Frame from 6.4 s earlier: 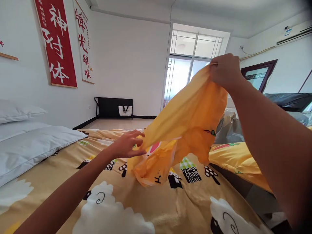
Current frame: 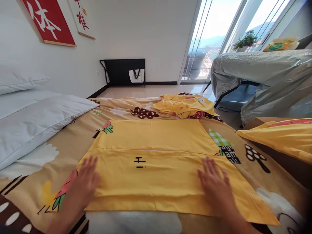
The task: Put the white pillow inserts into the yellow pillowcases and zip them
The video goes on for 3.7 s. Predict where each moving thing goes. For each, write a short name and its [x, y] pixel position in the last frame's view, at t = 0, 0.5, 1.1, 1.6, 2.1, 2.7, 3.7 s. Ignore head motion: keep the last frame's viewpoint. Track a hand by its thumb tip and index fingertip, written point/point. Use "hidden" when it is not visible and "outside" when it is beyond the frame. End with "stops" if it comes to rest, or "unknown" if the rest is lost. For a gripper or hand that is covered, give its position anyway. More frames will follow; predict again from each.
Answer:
yellow pillowcase with Hi print: [155, 161] [155, 161] [155, 161] [155, 161] [155, 161] [155, 161] [158, 154]
left hand: [111, 169]/[113, 155] [101, 166]/[106, 154] [156, 163]/[158, 153] [117, 153]/[121, 143] [103, 135]/[102, 130] [119, 127]/[116, 123] [156, 143]/[160, 136]
right hand: [184, 171]/[184, 156] [200, 171]/[200, 160] [155, 162]/[150, 155] [176, 150]/[175, 142] [193, 135]/[194, 131] [189, 127]/[191, 122] [151, 161]/[150, 163]

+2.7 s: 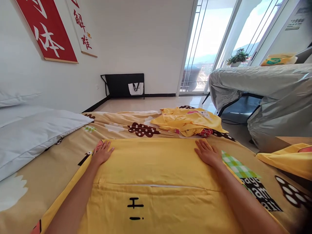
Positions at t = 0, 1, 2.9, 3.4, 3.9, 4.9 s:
yellow pillowcase with Hi print: [155, 190] [159, 189] [142, 206] stops
white pillow insert: [27, 121] [27, 121] hidden [63, 98] [34, 16] outside
left hand: [112, 148]/[109, 141] [156, 171]/[160, 160] unknown
right hand: [195, 147]/[196, 140] [150, 203]/[149, 206] unknown

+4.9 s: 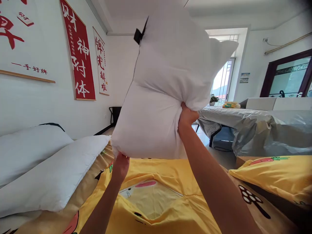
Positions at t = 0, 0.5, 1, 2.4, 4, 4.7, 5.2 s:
yellow pillowcase with Hi print: [154, 198] [154, 198] [154, 198] [154, 198] hidden hidden [116, 227]
white pillow insert: [166, 91] [179, 134] [175, 159] [185, 155] hidden [186, 186] [186, 187]
left hand: [125, 150]/[125, 143] [136, 132]/[132, 130] [148, 145]/[148, 129] [146, 159]/[142, 146] unknown
right hand: [181, 103]/[184, 105] [186, 146]/[187, 146] [160, 136]/[153, 119] [158, 156]/[154, 152] unknown

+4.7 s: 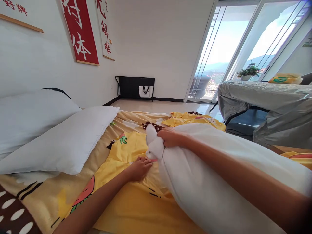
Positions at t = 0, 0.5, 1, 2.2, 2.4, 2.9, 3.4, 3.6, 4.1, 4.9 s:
yellow pillowcase with Hi print: hidden [129, 190] [131, 188] [132, 192] [132, 192] [136, 178] [150, 201] [151, 201] [148, 185] [146, 184]
white pillow insert: [222, 179] [219, 178] [217, 178] [225, 186] [227, 188] [241, 181] [241, 186] [241, 190] [242, 183] hidden

